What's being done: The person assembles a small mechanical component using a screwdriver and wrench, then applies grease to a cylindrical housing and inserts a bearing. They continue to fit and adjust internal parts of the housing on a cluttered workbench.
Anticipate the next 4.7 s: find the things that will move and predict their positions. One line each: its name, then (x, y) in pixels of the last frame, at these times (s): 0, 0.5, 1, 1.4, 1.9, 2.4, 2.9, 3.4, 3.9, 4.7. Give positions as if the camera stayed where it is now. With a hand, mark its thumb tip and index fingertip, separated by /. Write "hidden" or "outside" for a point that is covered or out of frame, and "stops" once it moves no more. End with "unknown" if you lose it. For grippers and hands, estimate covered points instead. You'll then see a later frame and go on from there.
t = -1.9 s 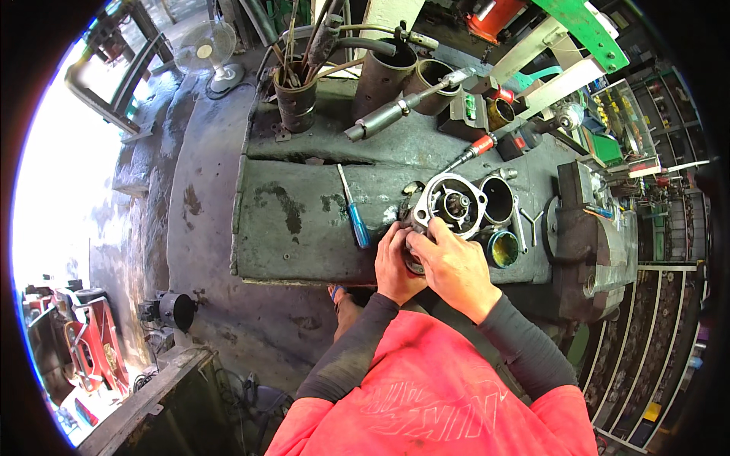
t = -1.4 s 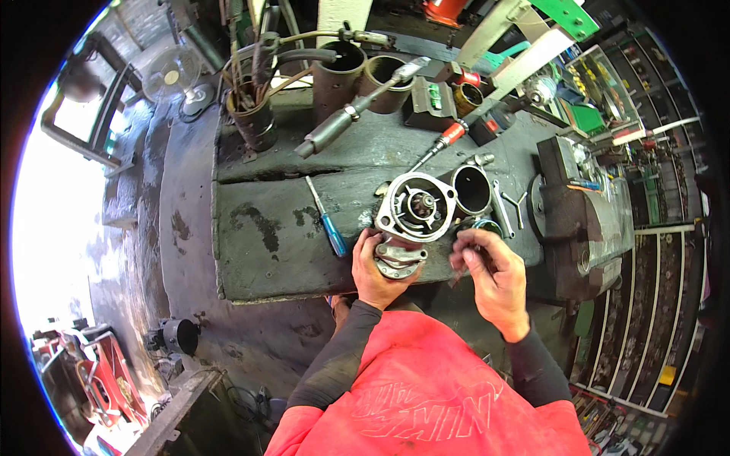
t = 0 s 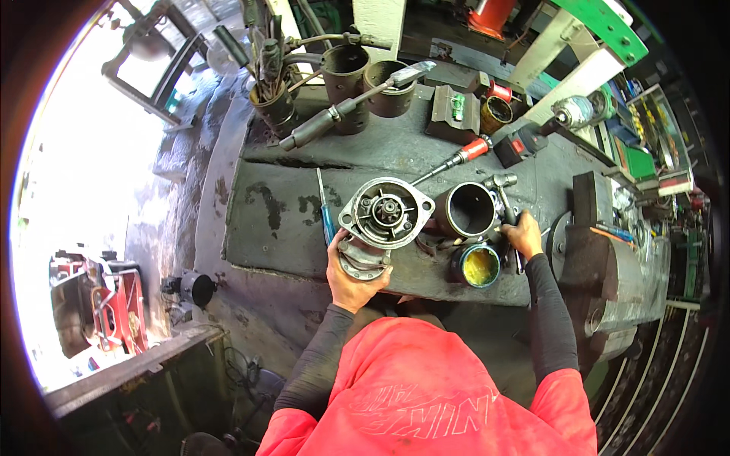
starter motor with aluminium housing: (381, 223) (392, 219) (397, 220) (398, 220) (400, 218) (395, 221) (393, 216) (397, 216) (372, 235) (386, 231)
ball-peen hammer: (505, 202) (510, 234) (432, 215) (458, 213) (404, 229) (434, 211) (411, 227) (551, 218) (538, 226) (538, 226)
left hand: (389, 268)/(344, 230) (395, 264)/(351, 228) (398, 265)/(353, 226) (399, 265)/(357, 227) (399, 266)/(357, 228) (399, 266)/(356, 225) (397, 264)/(353, 223) (395, 263)/(353, 227) (405, 271)/(359, 226) (407, 278)/(366, 232)
right hand: (505, 226)/(519, 219) (501, 248)/(502, 245) (419, 244)/(441, 229) (421, 241)/(442, 229) (416, 247)/(437, 238) (423, 232)/(439, 229) (433, 246)/(450, 242) (549, 224)/(557, 222) (372, 247)/(353, 234) (370, 254)/(365, 239)

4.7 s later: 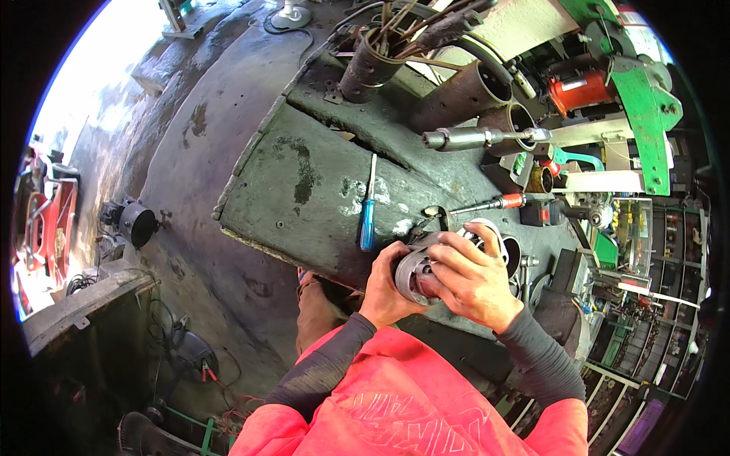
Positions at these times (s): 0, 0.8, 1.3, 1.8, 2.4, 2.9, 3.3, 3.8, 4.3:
starter motor with aluminium housing: (439, 260) (442, 254) (451, 254) (444, 249) (426, 239) (399, 230) (402, 233) (427, 237) (443, 242)
Y-shaped three-way socket wrench: (521, 289) (521, 289) (521, 289) (521, 289) (521, 289) (521, 289) (521, 289) (514, 284) (537, 292)
left hand: (427, 303)/(403, 247) (423, 297)/(400, 245) (435, 288)/(411, 243) (424, 281)/(403, 237) (408, 264)/(383, 227) (402, 273)/(374, 226) (404, 275)/(376, 229) (423, 278)/(398, 234) (429, 282)/(408, 244)
right hand: (432, 283)/(436, 268) (425, 279)/(421, 268) (448, 303)/(457, 291) (428, 296)/(445, 289) (418, 287)/(435, 287) (498, 300)/(507, 291) (500, 301)/(510, 290) (499, 297)/(508, 290) (539, 294)/(537, 284)

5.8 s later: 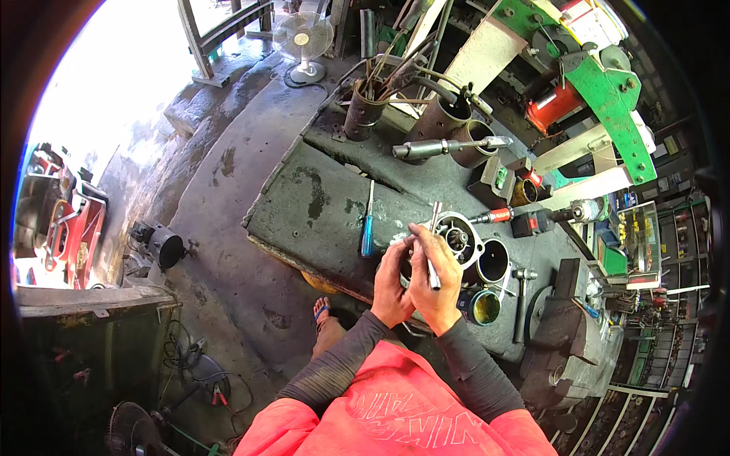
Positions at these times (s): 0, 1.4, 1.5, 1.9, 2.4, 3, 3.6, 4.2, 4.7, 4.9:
starter motor with aluminium housing: (449, 243) (432, 246) (428, 250) (432, 253) (430, 255) (435, 253) (430, 253) (436, 258) (429, 258) (424, 259)
left hand: (424, 273)/(414, 241) (432, 258)/(423, 247) (433, 257)/(422, 246) (433, 256)/(423, 244) (431, 253)/(422, 242) (430, 254)/(423, 241) (429, 253)/(420, 241) (428, 252)/(418, 238) (424, 248)/(399, 235) (425, 248)/(400, 240)
right hand: (416, 253)/(413, 228) (438, 254)/(459, 244) (430, 223)/(455, 263) (434, 245)/(467, 249) (430, 231)/(457, 253) (440, 235)/(458, 216) (432, 259)/(460, 242) (452, 232)/(418, 239) (434, 250)/(427, 239) (433, 253)/(425, 239)

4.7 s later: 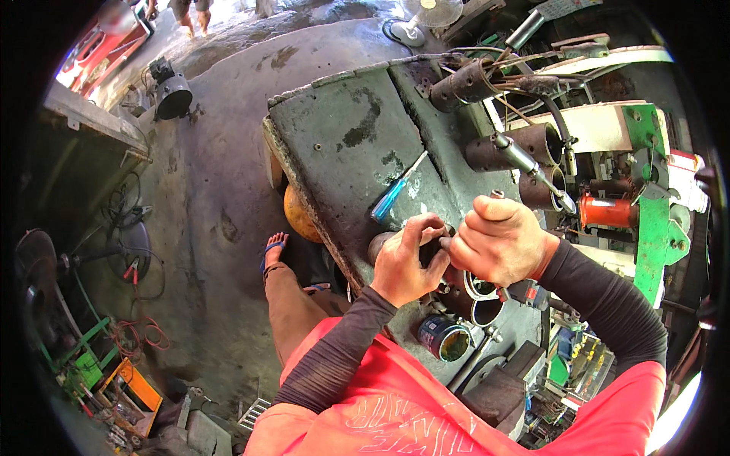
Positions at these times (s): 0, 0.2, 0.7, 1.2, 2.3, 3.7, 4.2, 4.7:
starter motor with aluminium housing: (447, 262) (441, 260) (450, 261) (438, 257) (469, 262) stops
Y-shaped three-way socket wrench: (479, 245) (483, 266) (471, 262) (469, 271) (454, 299) (475, 318) (471, 317) (469, 316)
left hand: (446, 250)/(434, 219) (446, 250)/(432, 224) (443, 254)/(426, 225) (445, 261)/(430, 221) (440, 303)/(469, 274) (439, 298)/(465, 285) (444, 303)/(464, 282) (442, 300)/(473, 280)
right hand: (467, 258)/(470, 242) (462, 260)/(465, 241) (461, 261)/(465, 250) (471, 272)/(468, 259) (455, 309)/(461, 292) (477, 297)/(470, 323) (474, 294)/(478, 324) (470, 316)/(486, 318)

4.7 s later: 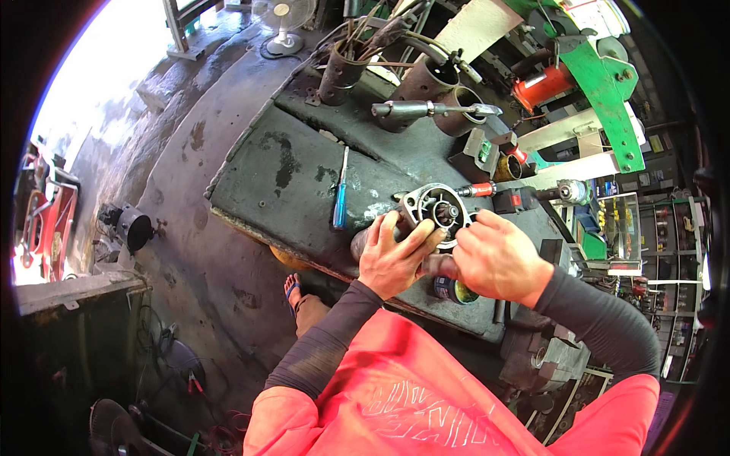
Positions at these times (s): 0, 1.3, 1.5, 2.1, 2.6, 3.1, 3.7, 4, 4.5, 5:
Y-shaped three-way socket wrench: (448, 263) (452, 260) (450, 257) (448, 255) (452, 253) (445, 266) (420, 252) (423, 256) (436, 233) (449, 265)
left hand: (429, 258)/(441, 230) (431, 263)/(438, 235) (431, 257)/(441, 229) (430, 256)/(440, 229) (430, 258)/(440, 229) (428, 257)/(438, 231) (418, 258)/(418, 226) (417, 257)/(416, 223) (419, 252)/(404, 213) (420, 255)/(398, 208)
right hand: (448, 263)/(465, 256) (445, 235)/(460, 269) (473, 258)/(465, 221) (454, 247)/(464, 230) (447, 226)/(465, 263) (453, 279)/(463, 250) (412, 260)/(382, 230) (420, 262)/(386, 248) (421, 229)/(422, 226) (453, 273)/(430, 255)

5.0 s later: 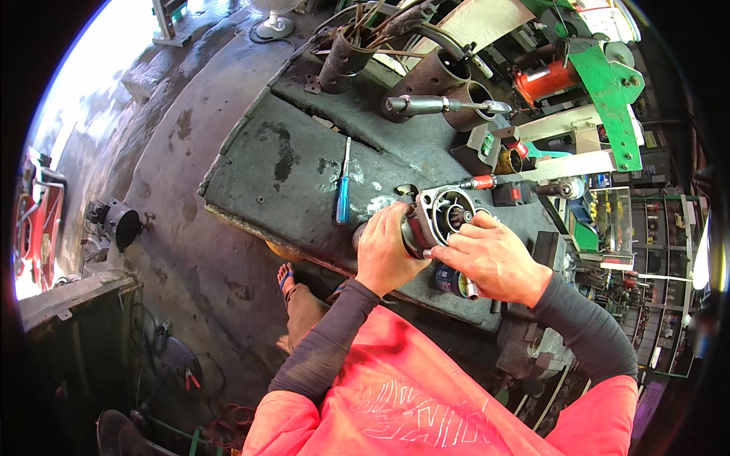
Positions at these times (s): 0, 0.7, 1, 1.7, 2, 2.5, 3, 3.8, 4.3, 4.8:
Y-shaped three-way socket wrench: (459, 264) (434, 266) (430, 258) (458, 263) (458, 261) (458, 273) (442, 270) (423, 241) (446, 223) (452, 215)
left hand: (425, 251)/(405, 204) (426, 235)/(404, 203) (409, 225)/(402, 208) (422, 240)/(408, 196) (419, 245)/(412, 197) (424, 243)/(418, 199) (428, 239)/(416, 199) (422, 232)/(412, 200) (424, 243)/(405, 191) (430, 246)/(404, 185)
right hand: (462, 272)/(441, 255) (417, 258)/(438, 256) (419, 235)/(434, 246) (454, 256)/(440, 249) (453, 252)/(436, 245) (445, 261)/(445, 255) (430, 259)/(432, 253) (422, 229)/(428, 233) (448, 219)/(433, 208) (439, 203)/(419, 197)

